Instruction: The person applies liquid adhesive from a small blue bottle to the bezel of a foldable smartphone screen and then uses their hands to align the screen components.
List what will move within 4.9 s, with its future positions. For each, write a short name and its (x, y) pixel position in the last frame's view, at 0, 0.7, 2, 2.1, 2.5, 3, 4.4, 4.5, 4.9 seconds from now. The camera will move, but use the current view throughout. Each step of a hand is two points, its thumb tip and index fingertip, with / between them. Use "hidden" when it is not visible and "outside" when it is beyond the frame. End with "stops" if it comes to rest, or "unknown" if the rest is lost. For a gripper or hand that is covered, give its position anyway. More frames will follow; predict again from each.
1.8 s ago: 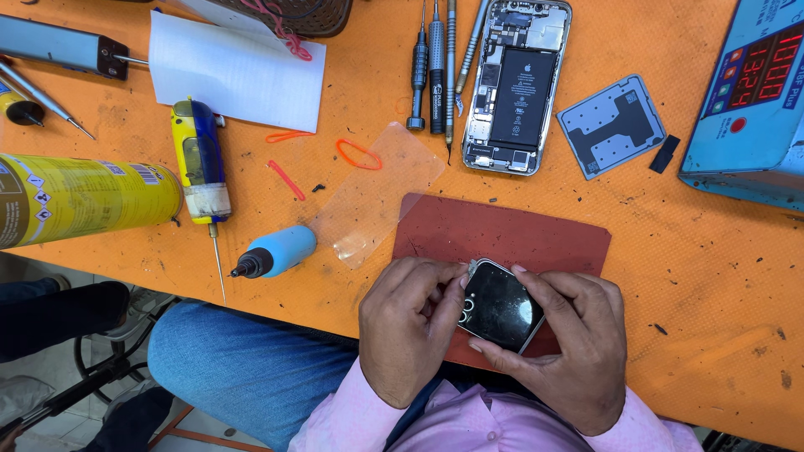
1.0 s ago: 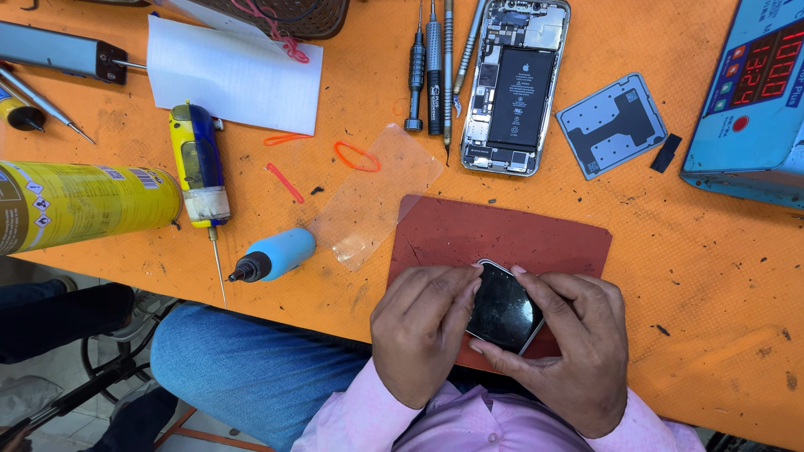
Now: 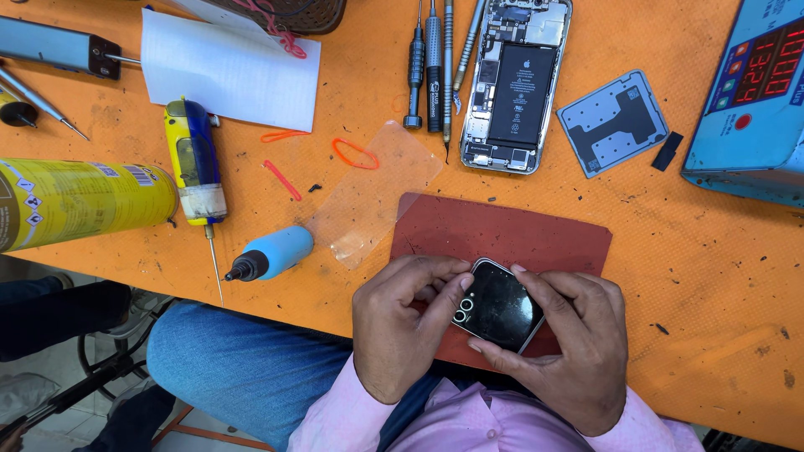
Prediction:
left hand: (464, 281)/(461, 267) (462, 277)/(459, 264) (458, 281)/(464, 260) (458, 281)/(465, 258) (470, 302)/(476, 273) (457, 303)/(457, 283) (456, 305)/(455, 285) (458, 312)/(459, 287) (462, 321)/(458, 301)

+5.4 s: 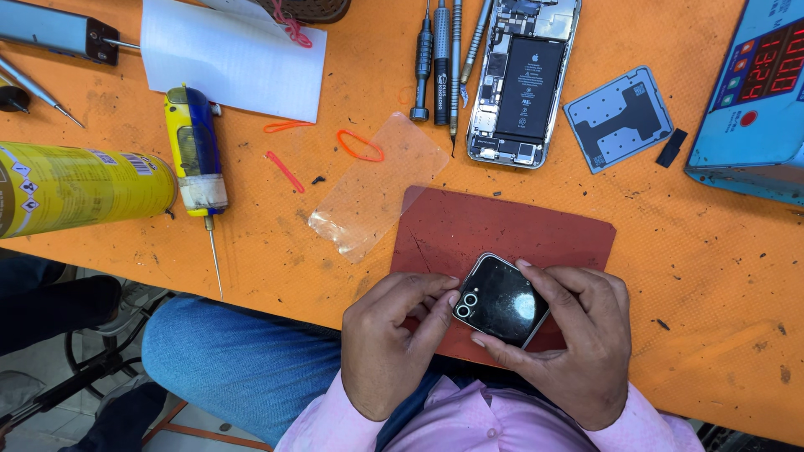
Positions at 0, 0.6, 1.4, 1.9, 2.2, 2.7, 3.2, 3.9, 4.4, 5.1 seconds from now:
small thin metal blade: hidden (464, 278) (472, 290) (479, 300) (465, 318) (465, 321) (473, 322) (461, 291) (453, 273) (453, 271)
left hand: (450, 299)/(448, 281) (449, 296)/(452, 279) (458, 304)/(454, 289) (469, 325)/(461, 301) (468, 327)/(462, 305) (466, 330)/(469, 307) (462, 323)/(464, 303) (446, 297)/(445, 278) (441, 286)/(441, 272) (442, 288)/(444, 273)
right hand: (481, 336)/(524, 266) (481, 335)/(523, 266) (477, 335)/(504, 253) (456, 322)/(510, 255) (459, 322)/(520, 265) (458, 324)/(526, 268) (464, 317)/(520, 265) (476, 349)/(518, 264) (484, 343)/(526, 273) (484, 343)/(524, 273)

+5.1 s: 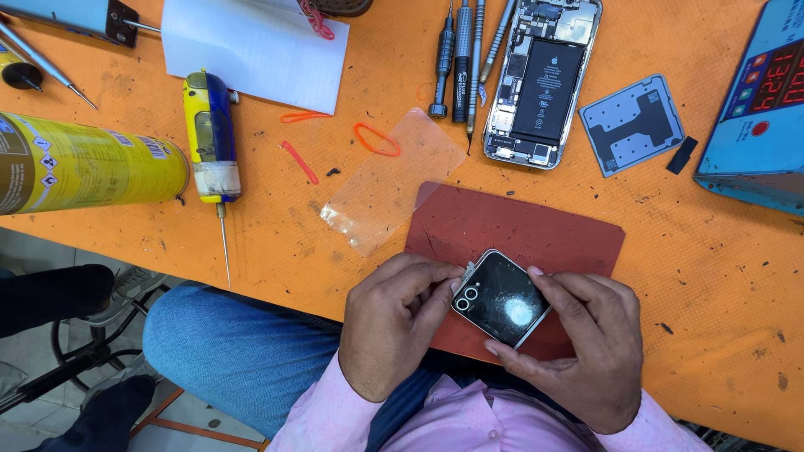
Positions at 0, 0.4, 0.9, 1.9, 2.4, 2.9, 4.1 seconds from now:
small thin metal blade: (466, 270) hidden hidden (480, 254) (479, 255) (478, 254) (475, 261)
left hand: (454, 286)/(457, 272) (458, 291)/(456, 275) (469, 294)/(478, 268) (468, 266)/(471, 249) (469, 267)/(472, 249) (468, 267)/(471, 249) (462, 278)/(465, 261)

